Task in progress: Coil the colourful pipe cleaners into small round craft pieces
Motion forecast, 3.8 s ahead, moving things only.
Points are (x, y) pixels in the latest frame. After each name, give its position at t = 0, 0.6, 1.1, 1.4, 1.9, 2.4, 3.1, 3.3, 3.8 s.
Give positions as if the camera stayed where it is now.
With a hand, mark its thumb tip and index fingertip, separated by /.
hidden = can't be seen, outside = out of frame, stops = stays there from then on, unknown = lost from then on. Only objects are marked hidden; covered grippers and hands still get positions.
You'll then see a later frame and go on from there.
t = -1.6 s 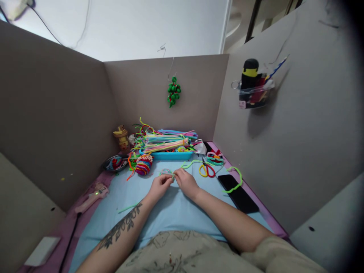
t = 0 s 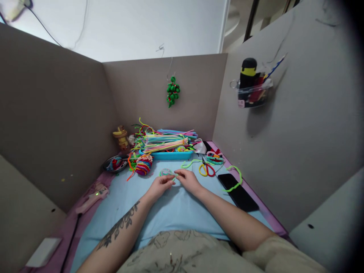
green pipe cleaner: (171, 177) (173, 177) (174, 177) (174, 177) (172, 178) (160, 172) hidden hidden hidden
thin coiling rod: (177, 175) (179, 175) (179, 176) (178, 177) (176, 178) (179, 176) (202, 153) (193, 154) (192, 158)
left hand: (175, 182)/(176, 177) (176, 182)/(176, 178) (177, 183)/(178, 180) (175, 178)/(175, 180) (170, 178)/(171, 179) (160, 171)/(161, 171) (170, 145)/(172, 145) (169, 143)/(170, 144) (165, 129)/(165, 129)
right hand: (178, 176)/(174, 174) (179, 174)/(178, 175) (179, 176)/(179, 178) (178, 178)/(177, 178) (172, 179)/(173, 180) (179, 178)/(177, 176) (202, 153)/(201, 152) (195, 159)/(194, 159) (195, 162)/(194, 161)

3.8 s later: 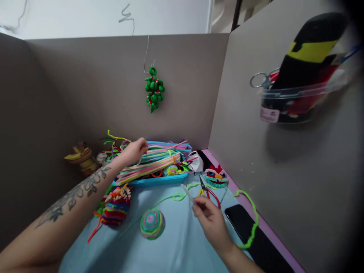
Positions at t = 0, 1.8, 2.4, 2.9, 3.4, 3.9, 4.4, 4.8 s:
cream pipe cleaner: (139, 159) (131, 204) outside outside outside outside outside outside
thin coiling rod: (190, 197) (183, 209) (190, 220) (177, 266) (167, 259) (169, 265) (168, 272) outside
left hand: (147, 148)/(146, 148) (121, 228)/(125, 220) outside/(171, 253) outside/(172, 267) outside/(162, 252) outside/(165, 264) outside outside
right hand: (195, 206)/(193, 203) (188, 217)/(183, 209) (192, 224)/(186, 212) (173, 271)/(169, 266) (173, 268)/(161, 258) (166, 269)/(162, 260) outside/(160, 271) outside

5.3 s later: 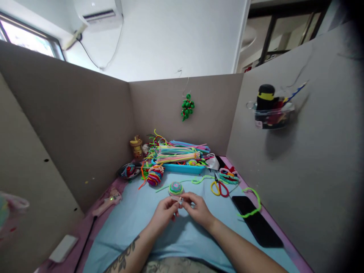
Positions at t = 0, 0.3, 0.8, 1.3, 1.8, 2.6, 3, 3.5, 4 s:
cream pipe cleaner: (179, 202) (182, 204) (181, 205) (178, 206) (176, 201) (174, 202) (171, 202) (176, 195) (156, 216)
left hand: (181, 203)/(182, 204) (183, 204)/(185, 207) (182, 207)/(183, 204) (178, 208)/(179, 208) (177, 202)/(178, 200) (175, 202)/(176, 201) (173, 201)/(174, 204) (179, 195)/(179, 196) (181, 189)/(182, 197)
right hand: (183, 203)/(179, 199) (186, 205)/(182, 201) (182, 206)/(181, 201) (181, 207)/(178, 203) (181, 200)/(176, 198) (178, 202)/(172, 199) (177, 204)/(171, 204) (182, 196)/(177, 194) (184, 193)/(179, 192)

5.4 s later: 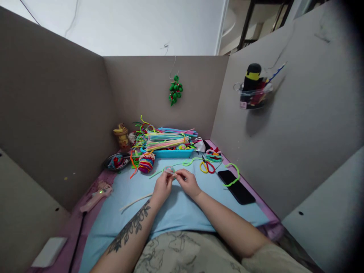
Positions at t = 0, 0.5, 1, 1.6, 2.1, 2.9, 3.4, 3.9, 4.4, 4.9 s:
cream pipe cleaner: (151, 195) (154, 194) (154, 195) (154, 195) (155, 195) (155, 195) (155, 194) (174, 175) stops

